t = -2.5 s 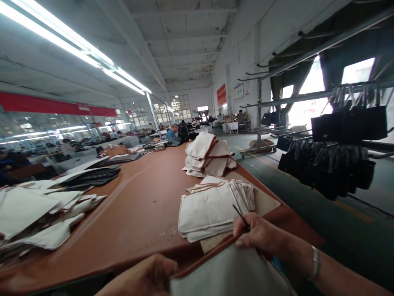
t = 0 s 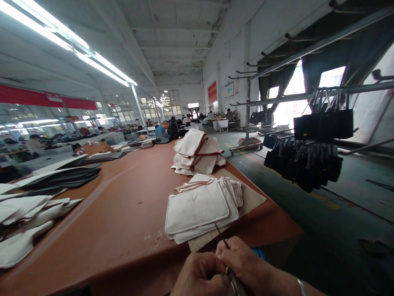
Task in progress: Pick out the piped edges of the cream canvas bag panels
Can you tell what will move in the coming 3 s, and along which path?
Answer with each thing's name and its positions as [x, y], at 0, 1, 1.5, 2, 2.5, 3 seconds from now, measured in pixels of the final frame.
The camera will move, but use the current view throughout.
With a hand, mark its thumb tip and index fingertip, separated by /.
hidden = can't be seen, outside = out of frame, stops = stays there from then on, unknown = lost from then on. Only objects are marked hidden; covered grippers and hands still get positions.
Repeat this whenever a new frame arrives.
thin pointed awl: [223, 238] [238, 230] [247, 226] [230, 251] [234, 245] hidden
cream canvas bag panel with brown trim: [233, 284] hidden hidden [220, 281] [227, 286] [227, 293]

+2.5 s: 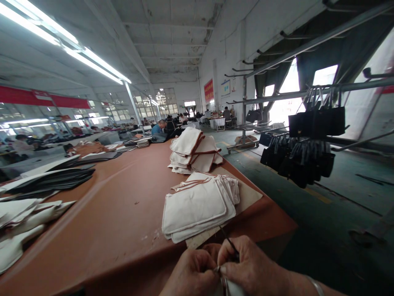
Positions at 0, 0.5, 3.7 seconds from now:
thin pointed awl: [231, 243] hidden [205, 144]
cream canvas bag panel with brown trim: [224, 284] [224, 292] [176, 135]
left hand: [219, 278]/[214, 284] [225, 267]/[218, 288] [182, 203]/[183, 196]
right hand: [225, 273]/[223, 272] [227, 283]/[228, 291] [192, 139]/[193, 140]

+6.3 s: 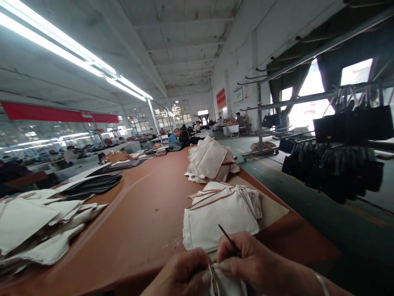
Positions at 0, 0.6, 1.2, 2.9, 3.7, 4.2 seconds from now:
thin pointed awl: [230, 241] [242, 253] [241, 247] [239, 233] [238, 249] [242, 259]
cream canvas bag panel with brown trim: [223, 282] outside [245, 294] [232, 293] outside outside
right hand: [218, 274]/[225, 272] [234, 277]/[242, 282] [242, 285]/[241, 281] [237, 275]/[229, 262] [237, 290]/[223, 268] outside

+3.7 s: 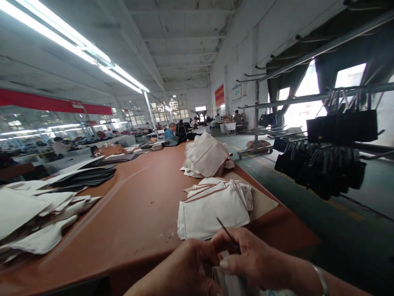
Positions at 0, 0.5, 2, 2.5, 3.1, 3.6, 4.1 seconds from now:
thin pointed awl: [229, 234] [232, 243] hidden [238, 253] [241, 246] [230, 182] [225, 154]
cream canvas bag panel with brown trim: [227, 278] [223, 273] [224, 271] [240, 274] [237, 261] [178, 253] [199, 150]
left hand: outside/[221, 288] [225, 288]/[214, 286] [231, 277]/[219, 290] [222, 282]/[222, 291] [241, 282]/[225, 290] unknown
right hand: [226, 269]/[215, 251] [230, 285]/[225, 278] [232, 290]/[236, 295] [231, 282]/[244, 284] [235, 290]/[239, 287] [180, 279]/[180, 271] [213, 145]/[214, 146]

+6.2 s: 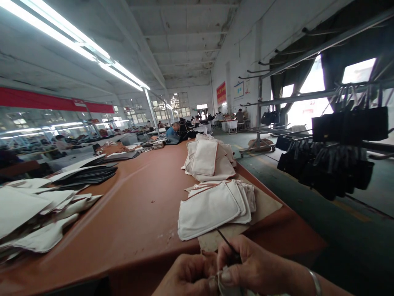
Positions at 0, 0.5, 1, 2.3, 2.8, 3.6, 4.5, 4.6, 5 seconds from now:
thin pointed awl: [228, 243] [233, 244] hidden [249, 254] [245, 260] [229, 228] [235, 245] [230, 258] [232, 269]
cream canvas bag panel with brown trim: [225, 282] [228, 284] [223, 295] outside outside outside outside outside outside
right hand: [226, 285]/[225, 278] [227, 278]/[226, 277] [233, 286]/outside outside/[239, 286] [235, 291]/[244, 295] [220, 276]/[210, 238] [231, 271]/[226, 264] outside/[213, 278] [223, 295]/[230, 294]

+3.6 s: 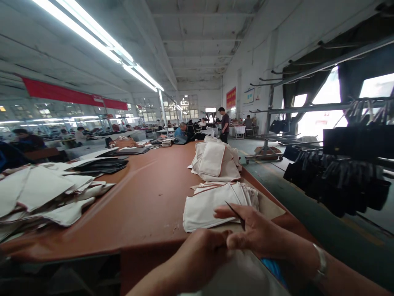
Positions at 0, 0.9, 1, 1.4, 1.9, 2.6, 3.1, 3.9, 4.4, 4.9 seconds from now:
thin pointed awl: [236, 215] [239, 232] [235, 238] [236, 250] [238, 260] [238, 241] [238, 245] [239, 253] [231, 183] [228, 154]
cream canvas bag panel with brown trim: [240, 275] [222, 272] [226, 279] [225, 274] [226, 272] [232, 275] [228, 275] [234, 277] [173, 234] [205, 133]
left hand: [238, 257]/[222, 263] outside/[213, 289] outside/[222, 283] [229, 282]/[217, 267] [230, 269]/[223, 268] [223, 269]/[225, 273] [229, 244]/[223, 280] [231, 278]/[222, 283] unknown
right hand: [226, 250]/[218, 222] [234, 252]/[231, 246] [225, 267]/[220, 252] [227, 268]/[233, 269] [234, 262]/[231, 268] [233, 271]/[235, 264] [237, 273]/[237, 283] [229, 275]/[238, 279] [169, 256]/[175, 247] [218, 148]/[218, 150]

